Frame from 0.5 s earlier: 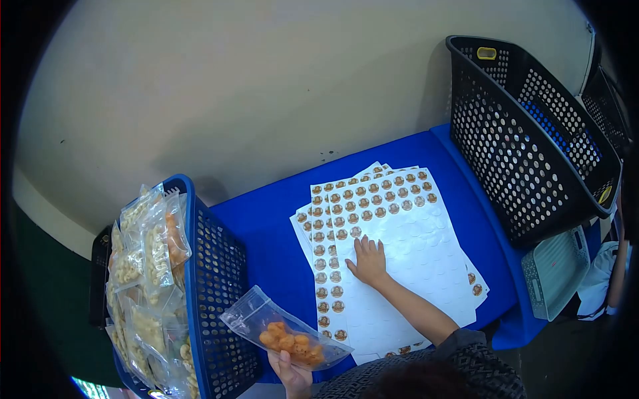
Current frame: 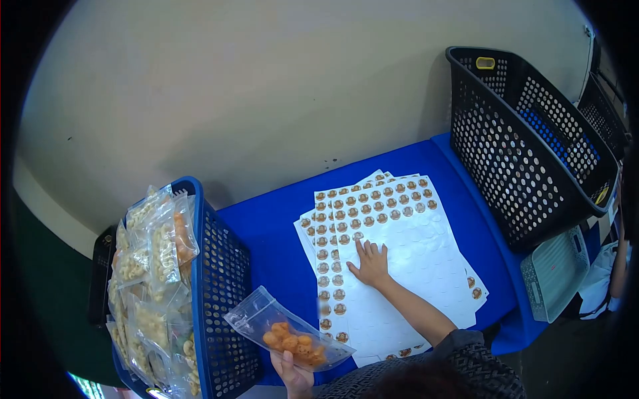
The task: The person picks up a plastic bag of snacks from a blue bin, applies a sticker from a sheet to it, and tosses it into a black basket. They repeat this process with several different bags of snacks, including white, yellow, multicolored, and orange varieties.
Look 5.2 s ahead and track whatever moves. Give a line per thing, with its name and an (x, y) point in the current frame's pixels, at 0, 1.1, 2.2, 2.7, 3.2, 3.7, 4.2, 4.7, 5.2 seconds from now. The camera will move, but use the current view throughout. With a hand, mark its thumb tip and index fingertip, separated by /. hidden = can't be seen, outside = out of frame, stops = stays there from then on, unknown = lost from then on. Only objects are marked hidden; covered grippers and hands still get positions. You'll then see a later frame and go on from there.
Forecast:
clear zip bag of orange snacks: (288, 335) (313, 346) (323, 347) (338, 354) (336, 354) (333, 352) (344, 359) (368, 356) (364, 348)
round logo sticker: (358, 236) (330, 361) (335, 360) (343, 365) (343, 366) (341, 363) (355, 360) (368, 357) (364, 349)
left hand: (284, 353)/(277, 327) (319, 367)/(313, 350) (328, 367)/(318, 351) (341, 373)/(340, 365) (341, 371)/(335, 352) (329, 353)/(328, 343) (322, 350)/(324, 353) (348, 326)/(349, 328) (340, 333)/(338, 323)
right hand: (350, 264)/(360, 240) (343, 373)/(336, 371) (348, 372)/(371, 348) (350, 367)/(363, 370) (348, 374)/(341, 350) (349, 375)/(339, 346) (347, 375)/(343, 351) (361, 329)/(357, 328) (364, 321)/(356, 321)

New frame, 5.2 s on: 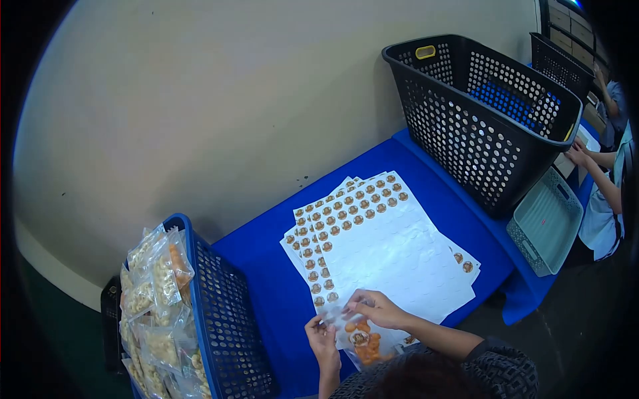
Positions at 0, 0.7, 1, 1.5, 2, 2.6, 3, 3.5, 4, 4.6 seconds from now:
clear zip bag of orange snacks: (357, 336) (355, 341) (347, 330) (348, 337) (320, 315) (340, 323) (333, 321) (337, 316) (339, 311) (455, 125)
round logo sticker: (358, 338) hidden hidden hidden hidden (350, 334) (339, 330) (341, 326) (341, 322) hidden
left hand: (331, 325)/(328, 318) (332, 330)/(330, 336) (329, 328)/(329, 327) (318, 332)/(320, 330) (346, 330)/(330, 316) (344, 331)/(334, 321) (335, 330)/(326, 323) (343, 331)/(338, 323) (341, 330)/(344, 327) (318, 333)/(321, 325)
right hand: (349, 310)/(343, 312) (342, 333)/(336, 326) (346, 320)/(342, 315) (347, 314)/(348, 313) (343, 336)/(333, 315) (345, 320)/(350, 320) (346, 334)/(348, 324) (348, 326)/(350, 320) (348, 322)/(349, 315) (471, 182)/(467, 157)

